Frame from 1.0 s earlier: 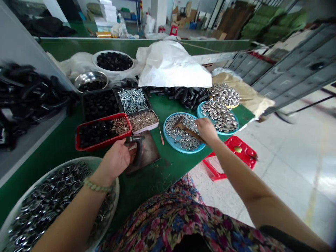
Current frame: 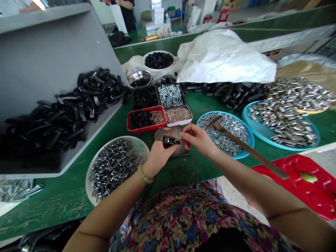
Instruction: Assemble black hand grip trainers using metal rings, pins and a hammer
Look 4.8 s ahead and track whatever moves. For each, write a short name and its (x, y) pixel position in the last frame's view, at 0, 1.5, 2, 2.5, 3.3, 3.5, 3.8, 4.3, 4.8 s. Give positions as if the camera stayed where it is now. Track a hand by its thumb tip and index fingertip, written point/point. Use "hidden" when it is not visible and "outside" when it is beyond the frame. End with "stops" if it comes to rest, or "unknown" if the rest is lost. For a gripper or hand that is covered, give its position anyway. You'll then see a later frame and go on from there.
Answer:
wooden-handled hammer: (236, 140) (236, 140) (236, 140) (236, 140) (236, 140) (236, 140) (236, 140) (236, 140) (220, 128)
black grip handle with adjuster: (167, 143) (159, 142) (171, 162) (164, 168) (168, 148) (163, 150) (163, 150) (167, 148) (171, 147)
silver metal spring: (178, 139) (151, 124) (173, 138) (174, 144) (177, 144) stops
plain black grip handle: hidden (219, 83) (197, 157) (197, 165) (164, 140) (164, 139) (164, 139) (166, 138) (170, 137)
small copper pin: hidden hidden hidden hidden hidden (152, 108) (179, 138) (179, 141) hidden
left hand: (177, 145)/(170, 132) (156, 127)/(157, 130) (176, 142)/(171, 147) (175, 151)/(170, 152) (167, 150)/(168, 151) (155, 116)/(155, 117) (159, 114)/(157, 114) (166, 140)/(168, 138) (168, 144)/(170, 144)
right hand: (180, 135)/(184, 135) (216, 83)/(219, 80) (185, 129)/(185, 142) (174, 138)/(180, 150) (158, 116)/(158, 117) (159, 114)/(159, 114) (179, 136)/(181, 137) (179, 142)/(181, 144) (218, 130)/(222, 127)

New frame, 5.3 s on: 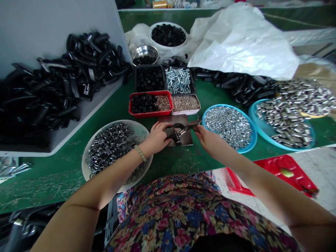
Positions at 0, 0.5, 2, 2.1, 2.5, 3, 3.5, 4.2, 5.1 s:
wooden-handled hammer: (198, 129) (216, 121) (236, 135) (236, 135) (236, 135) (227, 125) (190, 126) (209, 131) (217, 131)
black grip handle with adjuster: (174, 138) (174, 138) (172, 137) (171, 138) (171, 136) (172, 135) (168, 132) (170, 138) (170, 138)
silver metal spring: (182, 132) (181, 133) (178, 127) stops
plain black grip handle: (173, 126) (169, 126) (183, 140) stops
left hand: (170, 139)/(176, 130) (169, 139)/(176, 132) (176, 125)/(175, 126) (177, 131)/(175, 130) (176, 132)/(172, 132) (174, 137)/(174, 138) (175, 141)/(176, 135) (173, 125)/(170, 119) (181, 117)/(183, 115)
right hand: (196, 134)/(193, 130) (216, 125)/(215, 119) (182, 123)/(181, 124) (183, 125)/(181, 126) (193, 122)/(188, 117) (227, 130)/(229, 127) (197, 131)/(192, 122) (200, 136)/(195, 123) (214, 136)/(209, 128)

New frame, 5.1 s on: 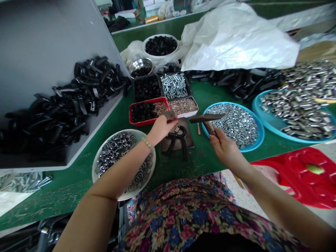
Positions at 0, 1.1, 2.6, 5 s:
wooden-handled hammer: (212, 132) (209, 136) (242, 137) (242, 137)
black grip handle with adjuster: (172, 141) (175, 137) (180, 136) hidden
plain black grip handle: (184, 142) (184, 142) (176, 139) hidden
left hand: (178, 121)/(179, 119) (179, 138)/(177, 138) (155, 110)/(157, 107) unknown
right hand: (211, 136)/(207, 129) (207, 141)/(203, 133) (182, 140)/(188, 140) (177, 95)/(179, 94)

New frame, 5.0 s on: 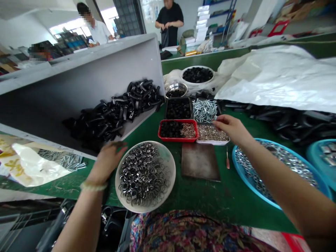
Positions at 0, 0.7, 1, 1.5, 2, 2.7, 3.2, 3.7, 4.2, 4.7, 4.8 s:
silver bolt: (214, 122) (216, 151) (205, 155) (204, 174) (190, 176) (202, 172) (302, 187) (249, 171) (211, 176) (208, 172) (206, 172)
black plastic knob: hidden hidden (201, 152) (202, 176) (187, 174) (197, 166) (316, 192) (257, 183) (217, 185) (214, 180) (212, 179)
small silver nut: hidden hidden hidden hidden hidden hidden hidden (245, 162) (209, 172) (207, 170) (206, 172)
right hand: (212, 123)/(214, 122) (219, 154)/(218, 151) (205, 158)/(202, 155) (207, 166)/(207, 171) (194, 178)/(193, 175) (212, 191)/(202, 183) (313, 196)/(313, 186) (261, 187)/(256, 179) (222, 189)/(212, 181) (218, 182)/(213, 176) (217, 184)/(210, 177)

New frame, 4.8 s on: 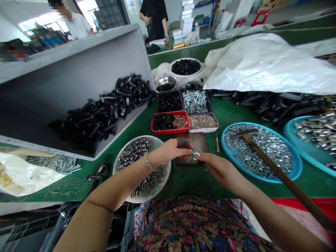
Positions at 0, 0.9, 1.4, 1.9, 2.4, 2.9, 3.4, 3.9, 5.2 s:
silver bolt: (195, 155) (199, 146) (200, 149) (200, 153) (201, 156) (203, 165) hidden hidden hidden
black plastic knob: (201, 161) (205, 152) (206, 156) (206, 159) (206, 163) (208, 168) (207, 164) hidden (194, 155)
small silver nut: (195, 155) (198, 145) (199, 148) (200, 151) (201, 155) hidden hidden hidden hidden
black grip handle with adjuster: hidden hidden (95, 125) (150, 142) (184, 155) (190, 159) (193, 157) (190, 148) (193, 148)
left hand: (194, 153)/(195, 152) (156, 134)/(160, 128) (99, 127)/(100, 121) (160, 137)/(159, 127) (196, 149)/(187, 144) (204, 166)/(198, 154) (207, 164)/(200, 155) (192, 155)/(193, 140) (193, 155)/(194, 142)
right hand: (205, 165)/(199, 160) (207, 154)/(206, 150) unknown

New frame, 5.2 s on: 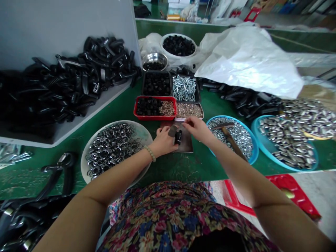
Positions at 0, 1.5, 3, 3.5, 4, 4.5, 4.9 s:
wooden-handled hammer: (234, 144) (201, 133) (280, 144) stops
black plastic knob: (177, 143) (178, 142) (189, 124) (192, 132) (191, 136) (191, 134) hidden
black grip handle with adjuster: (177, 137) (178, 136) (183, 129) (183, 134) (182, 139) (180, 133) (191, 133)
silver metal spring: hidden hidden hidden (222, 127) (196, 130) (190, 132) (195, 122)
left hand: (176, 144)/(179, 130) (177, 143)/(176, 134) (181, 117)/(184, 120) (192, 134)/(180, 122) (187, 124)/(179, 124) (190, 138)/(187, 123) (198, 126)/(196, 125)
right hand: (182, 123)/(184, 124) (205, 137)/(201, 130) (262, 128)/(262, 127) (222, 128)/(223, 125) (199, 131)/(200, 129) (195, 134)/(192, 133) (219, 96)/(216, 98)

